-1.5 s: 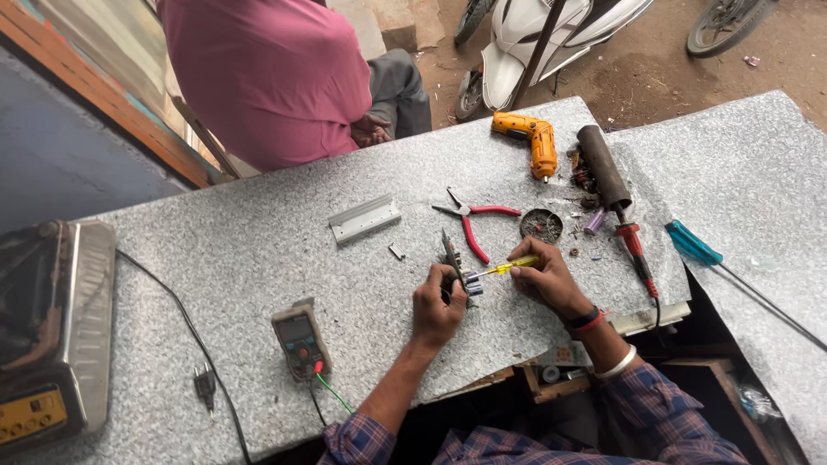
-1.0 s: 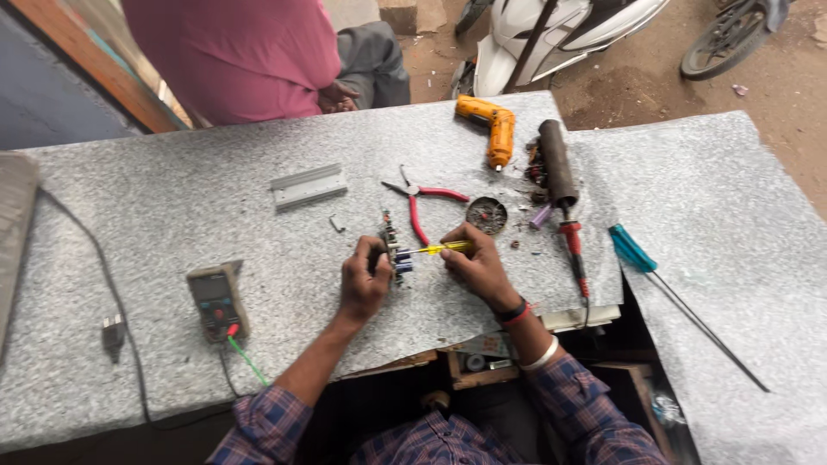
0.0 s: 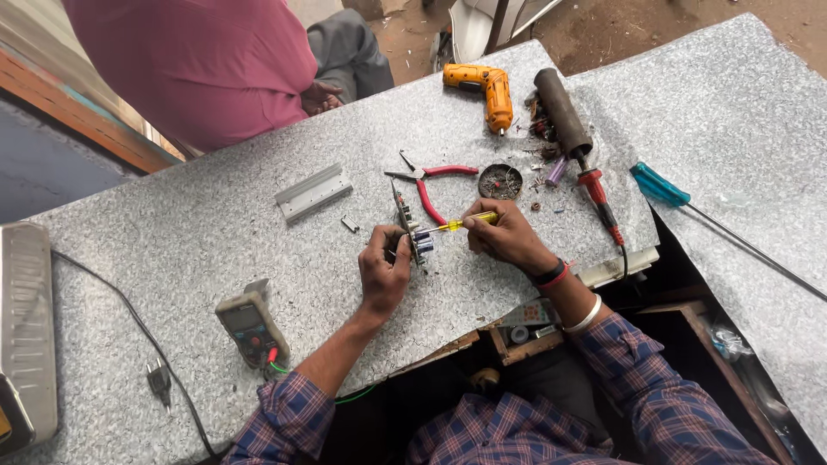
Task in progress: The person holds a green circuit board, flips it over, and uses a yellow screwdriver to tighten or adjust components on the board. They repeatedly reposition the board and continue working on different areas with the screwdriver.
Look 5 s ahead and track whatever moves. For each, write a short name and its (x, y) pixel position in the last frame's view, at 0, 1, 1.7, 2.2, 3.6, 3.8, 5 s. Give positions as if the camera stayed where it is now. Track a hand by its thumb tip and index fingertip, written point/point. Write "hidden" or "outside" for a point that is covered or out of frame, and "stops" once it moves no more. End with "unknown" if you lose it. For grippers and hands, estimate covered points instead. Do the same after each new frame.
green circuit board: (408, 226) (414, 244) (408, 250) (419, 249) (435, 241) (436, 241) (407, 212)
left hand: (406, 237)/(402, 238) (416, 254)/(409, 255) (408, 265)/(402, 260) (423, 264)/(416, 260) (434, 263)/(432, 251) (433, 260)/(434, 250) (402, 230)/(401, 228)
right hand: (463, 219)/(462, 224) (462, 229)/(462, 185) (459, 229)/(466, 170) (472, 232)/(481, 173) (470, 231)/(473, 201) (469, 231)/(476, 208) (458, 216)/(480, 167)

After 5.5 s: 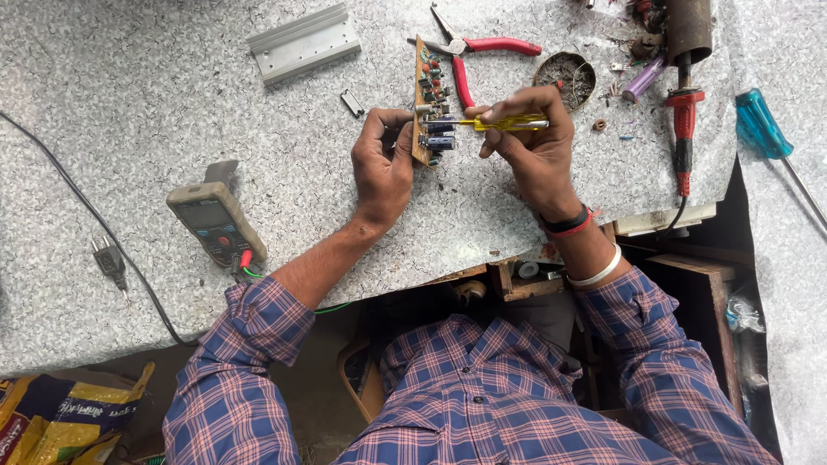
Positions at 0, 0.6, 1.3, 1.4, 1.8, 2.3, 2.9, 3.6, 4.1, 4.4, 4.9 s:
green circuit board: (426, 102) (428, 110) (424, 134) (415, 135) (399, 141) (409, 154) (446, 160) (461, 145) (448, 131) (442, 137) (439, 159)
yellow screwdriver: (495, 123) (501, 137) (486, 131) (484, 125) (490, 109) (466, 130) (493, 133) (520, 144) stops
left hand: (415, 127)/(414, 124) (416, 133)/(412, 134) (402, 155)/(402, 152) (394, 156)/(392, 153) (377, 157)/(374, 149) (365, 153)/(368, 146) (411, 170)/(414, 168) (447, 171)/(437, 170) (428, 153)/(419, 154) (422, 152)/(408, 129) (409, 159)/(393, 95)
right hand: (492, 133)/(509, 103) (490, 144)/(501, 141) (475, 130)/(495, 106) (474, 123)/(491, 88) (464, 104)/(462, 84) (437, 139)/(438, 87) (459, 137)/(466, 99) (488, 133)/(499, 106) (493, 130)/(497, 117) (493, 145)/(492, 134) (505, 129)/(526, 117)

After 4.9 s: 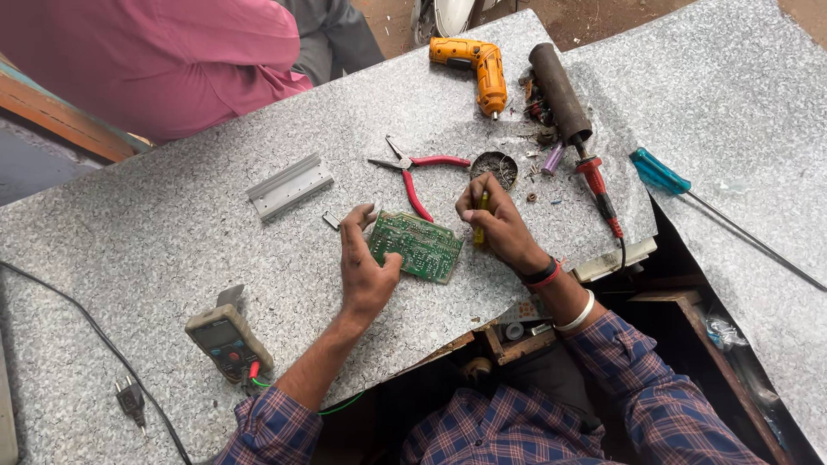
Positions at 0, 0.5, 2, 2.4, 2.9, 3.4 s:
yellow screwdriver: (479, 226) (449, 215) (427, 223) (420, 241) (419, 243) (426, 245)
left hand: (390, 253)/(367, 205) (378, 243)/(351, 197) (408, 245)/(398, 232) (415, 251)/(410, 233) (419, 252)/(413, 238) (429, 257)/(421, 244)
right hand: (465, 212)/(479, 200) (452, 212)/(468, 201) (447, 224)/(437, 202) (431, 248)/(421, 217) (442, 242)/(426, 228) (445, 237)/(432, 218)

